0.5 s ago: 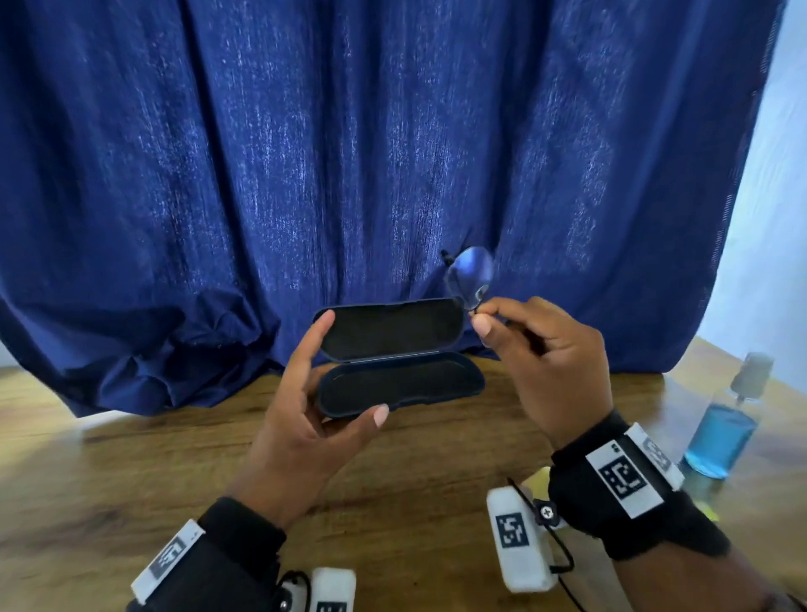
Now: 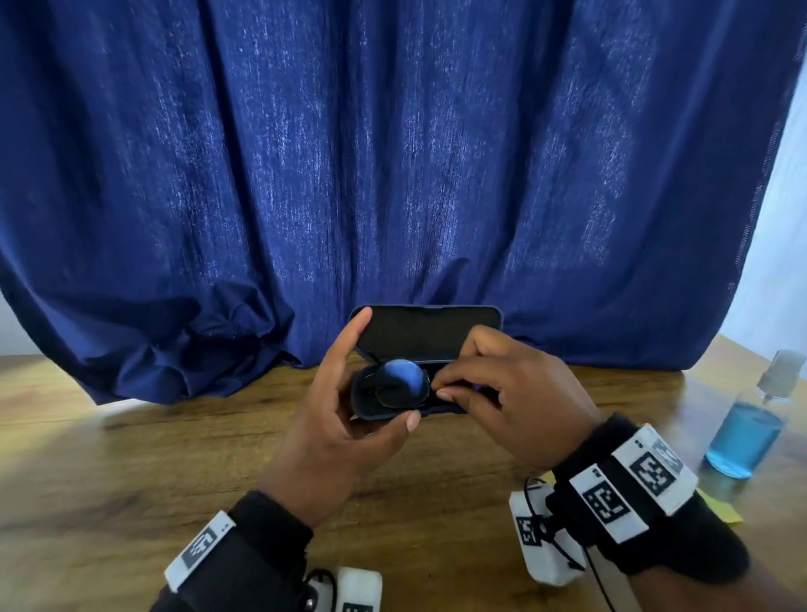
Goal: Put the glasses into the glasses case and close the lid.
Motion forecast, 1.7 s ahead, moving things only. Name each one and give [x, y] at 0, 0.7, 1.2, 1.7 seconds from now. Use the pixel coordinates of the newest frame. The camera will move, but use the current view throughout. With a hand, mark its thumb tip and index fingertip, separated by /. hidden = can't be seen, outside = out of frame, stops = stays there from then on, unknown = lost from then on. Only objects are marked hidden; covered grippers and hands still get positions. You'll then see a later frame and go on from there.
dark blue glasses case: [422, 361] [415, 344] [408, 370] [408, 407]
thin-framed eyeglasses: [424, 381] [419, 360] hidden hidden
left hand: [412, 421]/[368, 314] [391, 403]/[315, 305] [368, 386]/[354, 363] [386, 423]/[375, 390]
right hand: [442, 390]/[431, 383] [454, 413]/[483, 275] [448, 384]/[446, 342] [445, 425]/[441, 384]

